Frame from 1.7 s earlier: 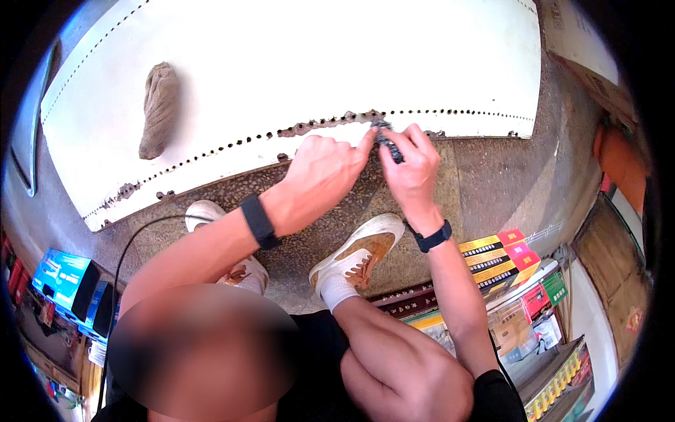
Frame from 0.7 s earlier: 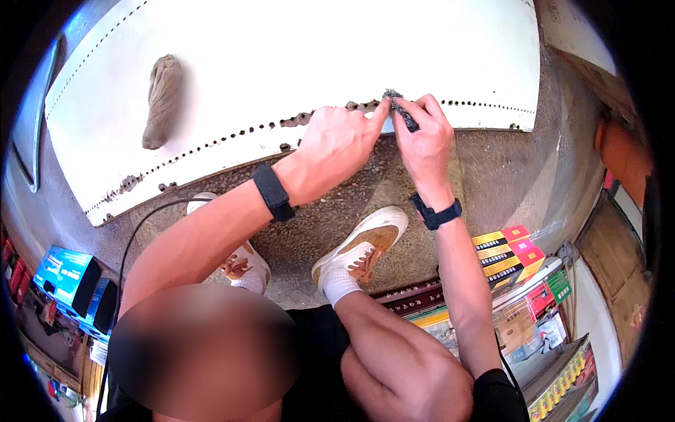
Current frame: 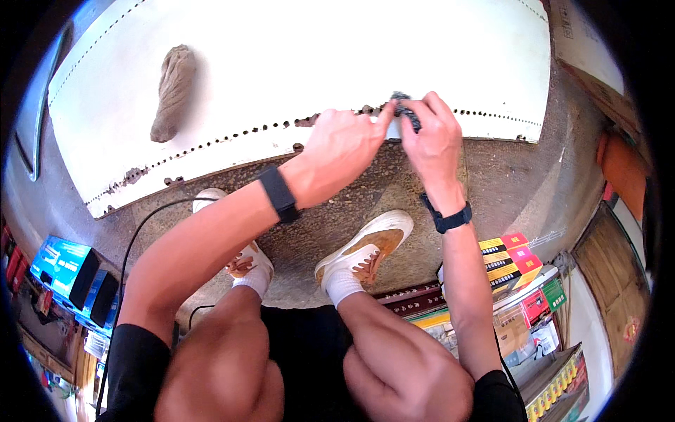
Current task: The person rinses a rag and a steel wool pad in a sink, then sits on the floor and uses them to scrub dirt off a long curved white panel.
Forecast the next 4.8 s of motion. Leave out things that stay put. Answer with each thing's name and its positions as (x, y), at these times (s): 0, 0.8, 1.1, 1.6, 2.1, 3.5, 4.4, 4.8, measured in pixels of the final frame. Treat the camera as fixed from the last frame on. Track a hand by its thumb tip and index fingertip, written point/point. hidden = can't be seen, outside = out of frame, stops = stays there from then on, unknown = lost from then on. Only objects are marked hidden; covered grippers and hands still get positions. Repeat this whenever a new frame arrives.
dark steel wool pad: (405, 110) (381, 112) (381, 109) (379, 187) (437, 119) (458, 72) (461, 86) (461, 86)
left hand: (368, 140)/(394, 104) (349, 150)/(370, 110) (349, 145)/(367, 108) (339, 177)/(357, 136) (321, 244)/(323, 236) (249, 178)/(286, 184) (269, 183)/(309, 172) (276, 183)/(314, 185)
right hand: (409, 121)/(410, 110) (385, 124)/(385, 110) (387, 121)/(385, 106) (381, 191)/(377, 176) (430, 123)/(440, 104) (458, 75)/(469, 54) (281, 221)/(272, 195) (282, 215)/(274, 198)

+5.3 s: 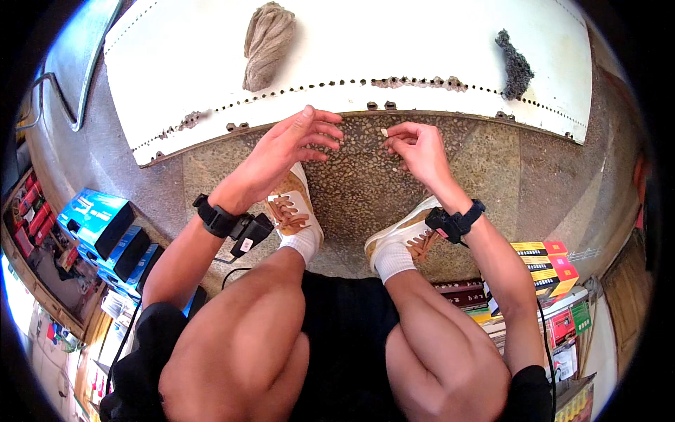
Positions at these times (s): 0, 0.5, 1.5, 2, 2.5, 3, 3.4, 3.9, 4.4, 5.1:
gray-brown rag: (268, 45) (268, 45) (268, 45) (288, 32) (357, 98) (405, 73) (410, 73) (415, 75) (431, 84) (400, 82)
small white paint chip: (384, 132) (388, 133) (417, 156) hidden hidden hidden hidden hidden hidden hidden
left hand: (314, 113)/(345, 128) (312, 109)/(342, 128) (260, 101)/(265, 65) (286, 102)/(293, 61) (361, 139)/(355, 109) (317, 125)/(322, 85) (325, 137)/(324, 93) (317, 144)/(323, 97) (317, 145)/(320, 100) (323, 137)/(327, 101)
right hand: (397, 145)/(391, 139) (400, 140)/(398, 141) (487, 162)/(492, 169) (402, 128)/(412, 132) (373, 167)/(371, 116) (398, 118)/(397, 89) (388, 127)/(386, 105) (395, 127)/(402, 111) (410, 126)/(416, 118) (386, 126)/(385, 119)

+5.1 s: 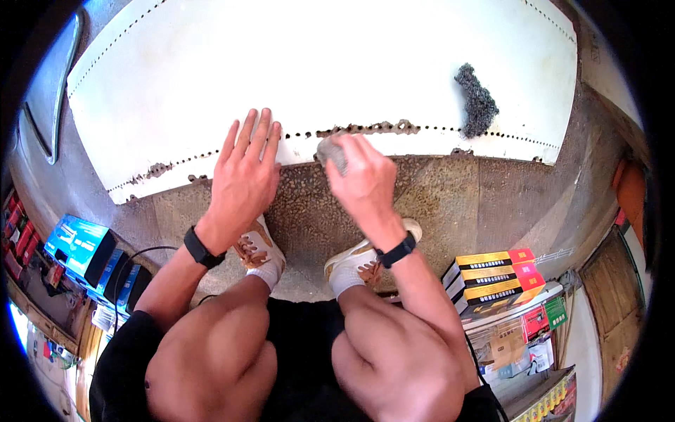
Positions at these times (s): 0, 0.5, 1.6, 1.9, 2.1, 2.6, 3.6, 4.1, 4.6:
dark steel wool pad: (477, 101) (477, 101) (483, 88) (331, 141) (270, 143) (230, 160) (221, 169) (224, 181) (304, 167)
gray-brown rag: (332, 153) (324, 130) (139, 118) (148, 118) (149, 118) (154, 119) (160, 117) stops
left hand: (275, 175)/(277, 138) (270, 169)/(276, 133) (115, 104)/(90, 88) (136, 115)/(112, 87) (136, 116)/(113, 86) (140, 129)/(121, 84) (144, 127)/(124, 82) (178, 141)/(157, 103) (148, 134)/(128, 87)
right hand: (336, 162)/(334, 155) (331, 137)/(333, 129) (485, 95)/(502, 82) (350, 145)/(346, 121) (297, 158)/(284, 139) (260, 161)/(246, 159) (250, 178)/(243, 176) (257, 186)/(248, 183) (317, 179)/(306, 164)

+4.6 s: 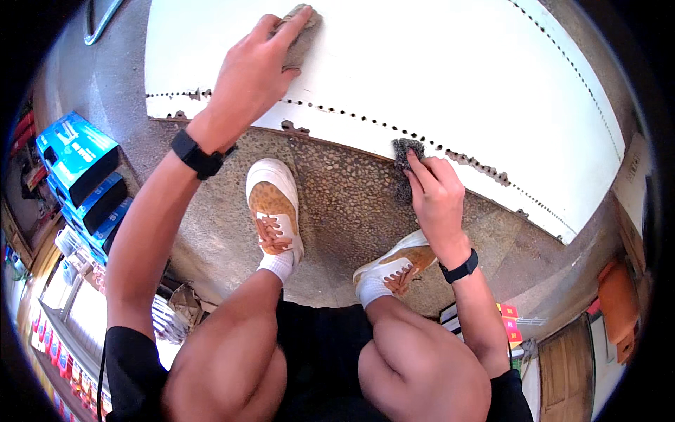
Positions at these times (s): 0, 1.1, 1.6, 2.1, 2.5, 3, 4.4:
dark steel wool pad: (405, 164) (407, 156) (326, 105) (325, 121) (314, 104) (533, 140) (557, 143)
gray-brown rag: (301, 37) (295, 33) (300, 29) (301, 33) (306, 27) (340, 61) (344, 176)
left hand: (273, 41)/outside (295, 75)/(310, 17) (296, 74)/(313, 22) (298, 74)/(316, 26) (272, 24)/outside (354, 111)/(349, 30) (318, 169)/(345, 142)
right hand: (417, 180)/(416, 162) (420, 165)/(419, 154) (354, 134)/(345, 122) (349, 139)/(340, 129) (342, 123)/(338, 118) (536, 163)/(547, 146) (378, 207)/(379, 137)

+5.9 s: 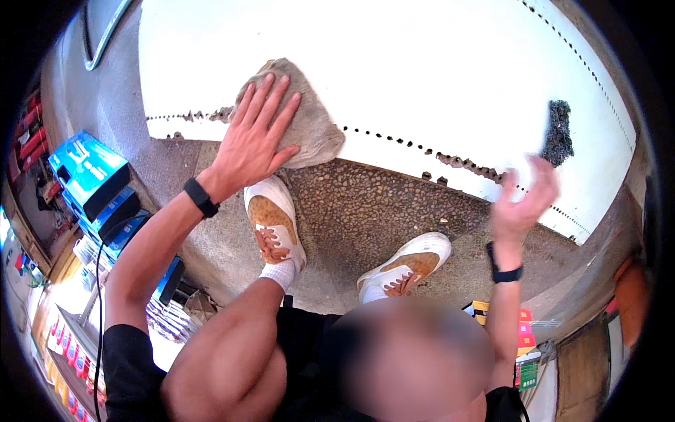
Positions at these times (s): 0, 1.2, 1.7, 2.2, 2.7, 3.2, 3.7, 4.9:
dark steel wool pad: (558, 133) (558, 133) (558, 133) (558, 133) (558, 133) (482, 128) (440, 139) (438, 134)
gray-brown rag: (290, 114) (393, 131) (361, 118) (398, 124) (321, 103) (316, 94) stops
left hand: (305, 152)/(300, 98) (403, 178)/(429, 129) (365, 170)/(391, 117) (393, 172)/(428, 121) (327, 139)/(340, 87) (405, 152)/(435, 116) (406, 175)/(428, 159) (419, 156)/(437, 142)
right hand: (521, 176)/(539, 161) (554, 180)/(573, 168) (553, 174)/(574, 165) (552, 169)/(576, 161) (557, 165)/(581, 156) (480, 154)/(502, 125) (435, 180)/(439, 163) (437, 169)/(446, 153)

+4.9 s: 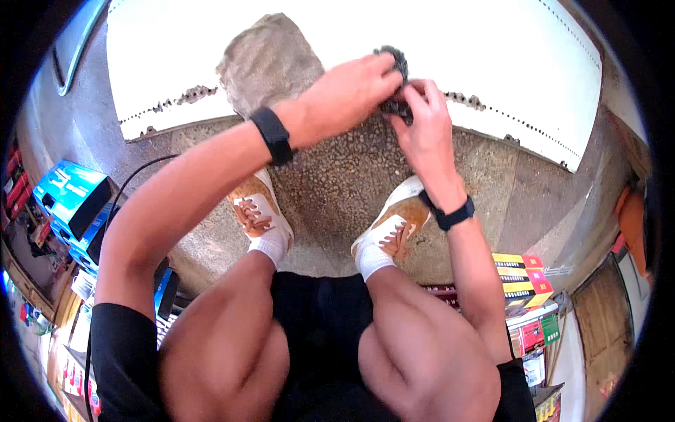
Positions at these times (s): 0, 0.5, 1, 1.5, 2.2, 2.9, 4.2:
dark steel wool pad: (394, 80) (398, 76) (400, 70) (416, 76) (423, 81) (418, 88) (534, 99)
gray-brown rag: (270, 66) (270, 66) (270, 66) (270, 66) (270, 66) (270, 66) (434, 100)
left hand: (382, 108)/(396, 89) (384, 106)/(404, 85) (384, 111)/(400, 88) (402, 103)/(421, 85) (405, 106)/(423, 94) (400, 109)/(417, 98) (445, 140)/(469, 103)
right hand: (402, 117)/(407, 98) (406, 116)/(410, 96) (407, 115)/(411, 93) (422, 113)/(426, 87) (422, 121)/(430, 103) (420, 123)/(426, 107) (498, 108)/(517, 85)

